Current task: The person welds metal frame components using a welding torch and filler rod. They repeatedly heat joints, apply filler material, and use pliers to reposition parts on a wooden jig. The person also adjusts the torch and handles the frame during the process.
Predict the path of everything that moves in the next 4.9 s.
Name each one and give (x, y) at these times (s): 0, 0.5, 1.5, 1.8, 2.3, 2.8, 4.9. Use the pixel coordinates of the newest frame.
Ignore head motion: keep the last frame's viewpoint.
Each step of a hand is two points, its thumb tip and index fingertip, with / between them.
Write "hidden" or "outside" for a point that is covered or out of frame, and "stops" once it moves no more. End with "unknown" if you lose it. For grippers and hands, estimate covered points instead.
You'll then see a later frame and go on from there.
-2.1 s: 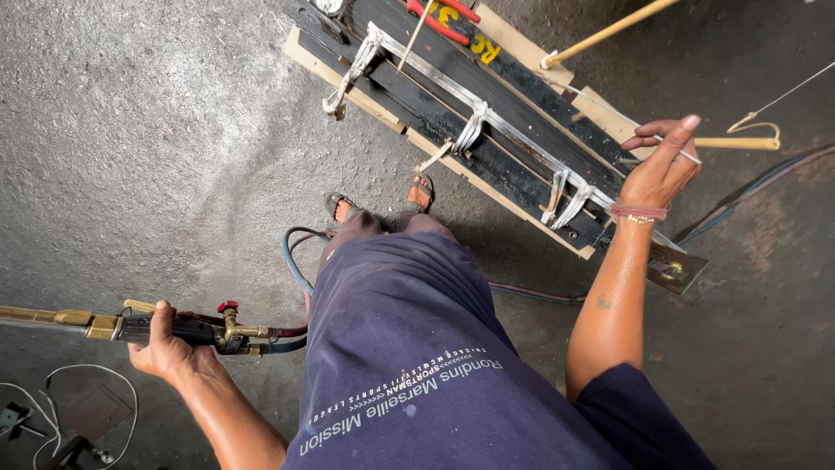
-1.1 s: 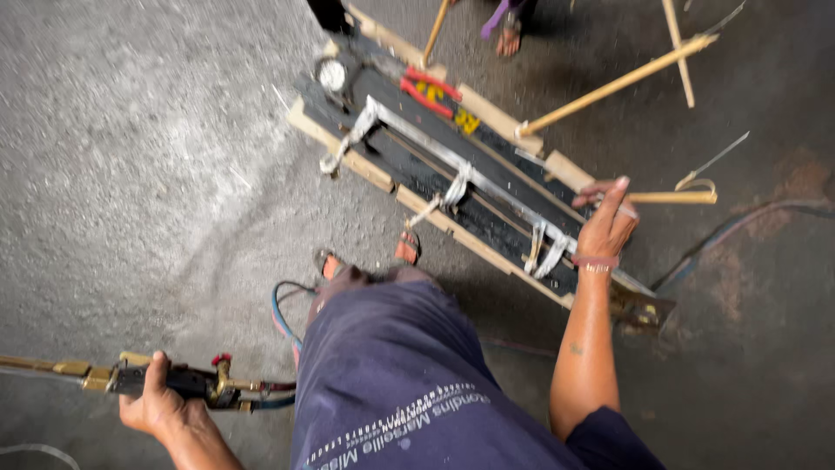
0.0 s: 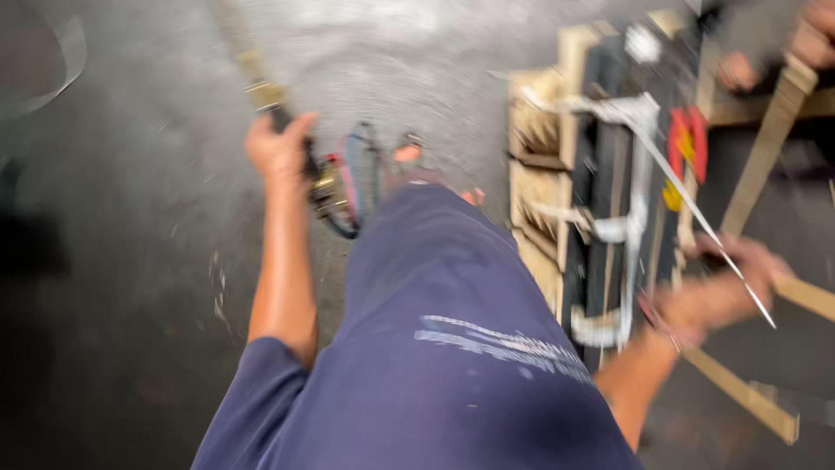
brass welding torch: (279, 120) (239, 154) (230, 144) (239, 135) (253, 111) (278, 126) (336, 101)
thin silver filler rod: (691, 209) (632, 199) (685, 202) (678, 211) (556, 143) (556, 136) (346, 52)
left hand: (315, 115)/(293, 119) (260, 138)/(241, 136) (250, 127)/(234, 124) (263, 121)/(245, 119) (276, 93)/(246, 97) (302, 113)/(280, 105) (361, 99)/(344, 80)
right hand: (732, 250)/(721, 248) (687, 229)/(621, 220) (721, 238)/(665, 227) (707, 247)/(664, 234) (548, 163)/(535, 149) (556, 172)/(539, 160) (666, 176)/(669, 173)

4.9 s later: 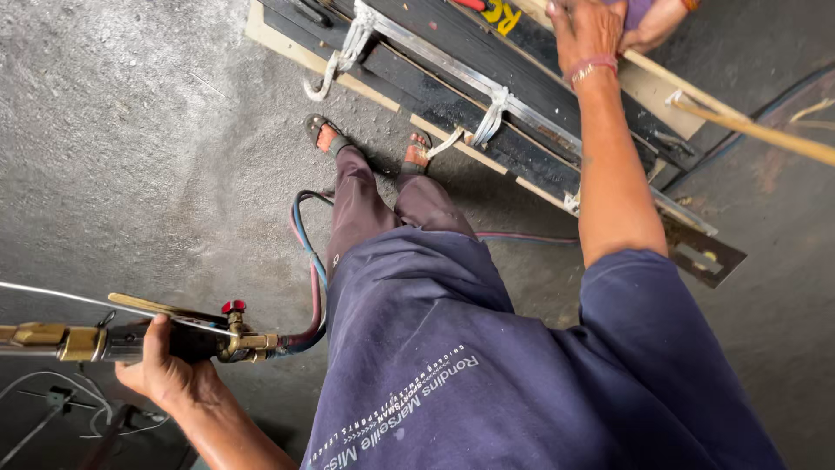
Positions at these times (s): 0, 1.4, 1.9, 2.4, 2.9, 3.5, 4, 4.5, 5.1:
brass welding torch: (144, 342) (115, 296) (107, 323) (81, 288) (74, 277) (88, 312) (104, 286) (113, 291) (228, 339)
thin silver filler rod: (111, 305) (140, 265) (234, 158) (478, 168) (548, 182) (319, 200) (5, 225) (59, 233) (106, 295)
yellow sleeved lead wire: (622, 14) (622, 14) (622, 14) (622, 14) (622, 14) (622, 14) (622, 14) (622, 14) outside
left hand: (159, 318)/(140, 313) (140, 283)/(127, 283) (116, 303)/(101, 305) (88, 268)/(79, 269) (81, 259)/(64, 260) (93, 292)/(83, 289) (126, 265)/(113, 258) (140, 270)/(113, 265) (190, 296)/(164, 296)
right hand: (558, 7)/outside (179, 296)/(184, 283) (278, 223)/(282, 213) (461, 225)/(458, 219) (504, 237)/(499, 232) (352, 233)/(347, 227) (147, 261)/(159, 257) (531, 61)/(546, 55) outside

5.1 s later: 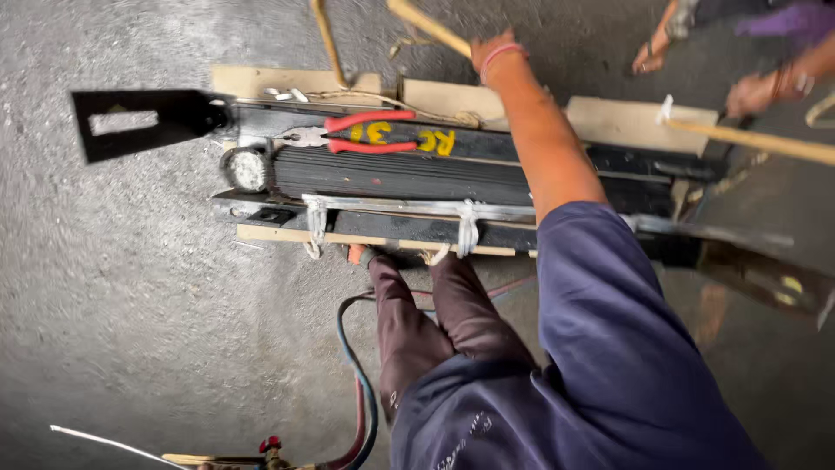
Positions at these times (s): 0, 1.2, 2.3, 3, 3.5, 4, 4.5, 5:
brass welding torch: (228, 463) outside (190, 369) (174, 391) (162, 382) (161, 378) (157, 384) (185, 414)
thin silver filler rod: (124, 446) (154, 438) (168, 347) (167, 361) (219, 359) (247, 425) (272, 364) (259, 369)
yellow sleeved lead wire: (433, 27) (378, 343) stops
left hand: (191, 432)/(175, 433) (212, 454)/(203, 451) (205, 363)/(193, 358) (174, 379)/(165, 376) (165, 369)/(157, 365) (169, 366)/(160, 361) (167, 369)/(153, 365) (193, 396)/(175, 394)
right hand: (471, 46)/(468, 8) outside (247, 372)/(248, 364) (197, 392)/(186, 387) (235, 396)/(229, 388) (279, 453)/(275, 414) (305, 377)/(309, 366) (273, 371)/(277, 369)

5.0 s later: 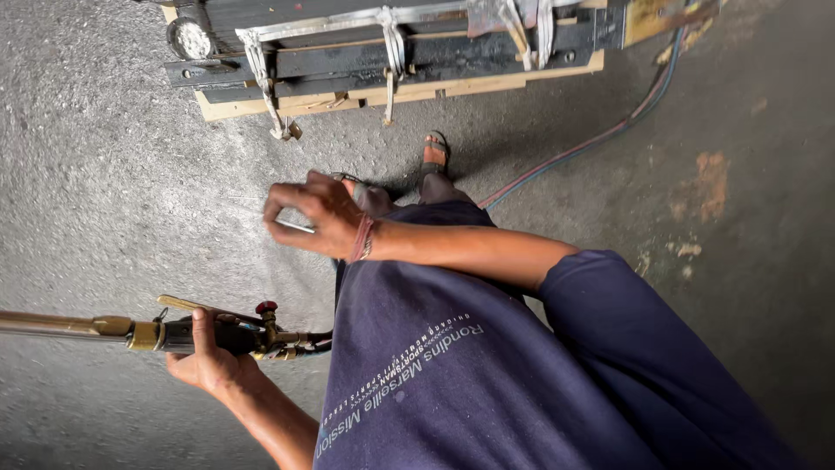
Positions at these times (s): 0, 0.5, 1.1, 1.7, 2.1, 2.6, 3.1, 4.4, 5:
brass welding torch: (193, 336) (240, 275) (226, 298) (229, 304) (233, 289) (234, 308) (224, 277) (255, 316) (253, 315)
thin silver filler rod: (248, 210) (248, 253) (261, 276) (203, 279) (216, 266) (202, 286) (198, 250) (230, 293) (227, 294)
red-handled pliers: outside outside outside (309, 6) outside outside (519, 96) (492, 53) (489, 37)
left hand: (199, 309)/(182, 316) (255, 257)/(246, 260) (244, 280)/(231, 287) (245, 280)/(234, 288) (253, 270)/(241, 276) (249, 289)/(229, 292) (243, 257)/(224, 257) (269, 294)/(254, 300) (267, 297)/(246, 305)
right hand: (267, 224)/(270, 217) (275, 266)/(268, 260) (277, 291)/(267, 286) (351, 19)/outside (402, 16)/outside (352, 33)/outside (506, 138)/(506, 137) (500, 76)/(508, 94) (501, 82)/(511, 85)

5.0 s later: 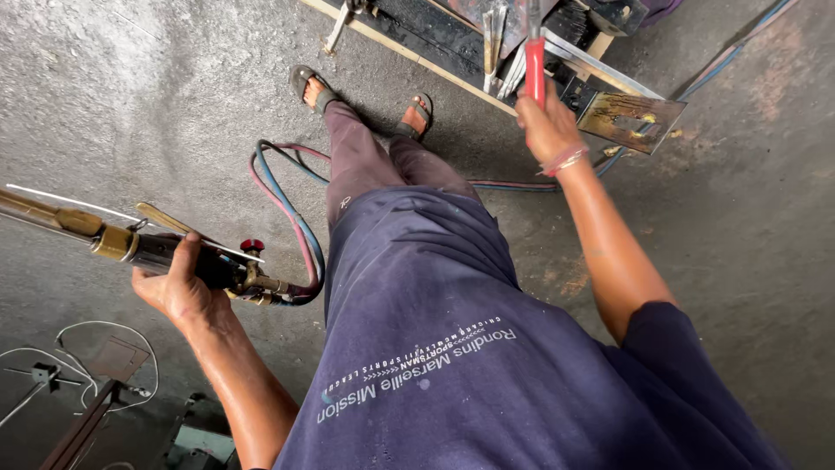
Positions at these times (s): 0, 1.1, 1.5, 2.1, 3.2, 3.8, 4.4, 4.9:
brass welding torch: (167, 253) (156, 244) (176, 247) (159, 252) (154, 228) (186, 238) (203, 250) (205, 257)
thin silver filler rod: (136, 219) (137, 209) (155, 209) (142, 213) (140, 183) (173, 203) (183, 217) (182, 225)
red-handled pliers: (535, 55) (574, 74) (484, 154) (494, 107) (539, 152) (539, 112) stops
left hand: (192, 237)/(159, 238) (188, 229)/(157, 219) (207, 231)/(174, 221) (190, 238)/(153, 226) (188, 213)/(158, 203) (211, 222)/(187, 216) (225, 229)/(197, 227) (222, 238)/(198, 236)
right hand: (522, 103)/(526, 106) (566, 80)/(563, 84) (470, 168)/(464, 172) (479, 109)/(492, 103) (524, 180)/(547, 159) (538, 140)/(561, 120) (534, 151)/(545, 140) (538, 134)/(546, 128)

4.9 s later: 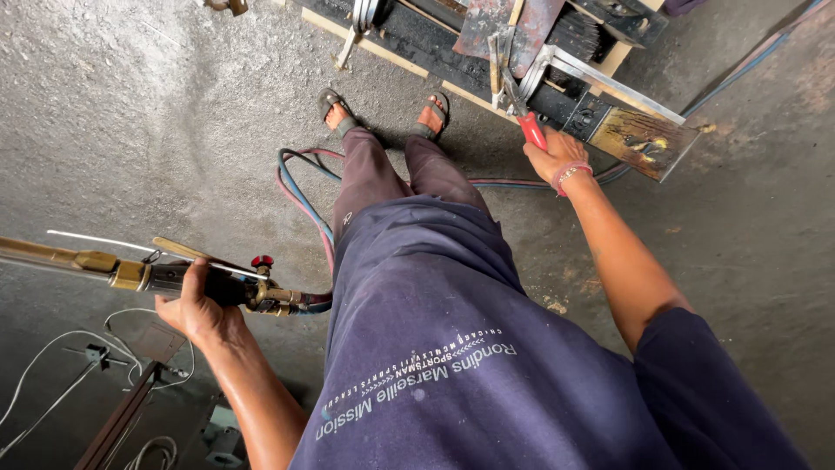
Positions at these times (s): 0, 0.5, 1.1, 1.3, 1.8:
brass welding torch: (183, 281) (184, 271) (164, 285) (175, 290) (186, 295)
thin silver filler rod: (159, 251) (152, 242) (140, 259) (155, 265) (159, 269)
red-handled pliers: (526, 120) (549, 141) outside outside outside
left hand: (199, 262)/(176, 259) (202, 257)/(183, 260) (181, 262)/(157, 267) (188, 267)/(162, 272) (204, 277)/(183, 278)
right hand: (528, 147)/(539, 139) (551, 182)/(558, 167) (819, 52)/(777, 39) outside outside

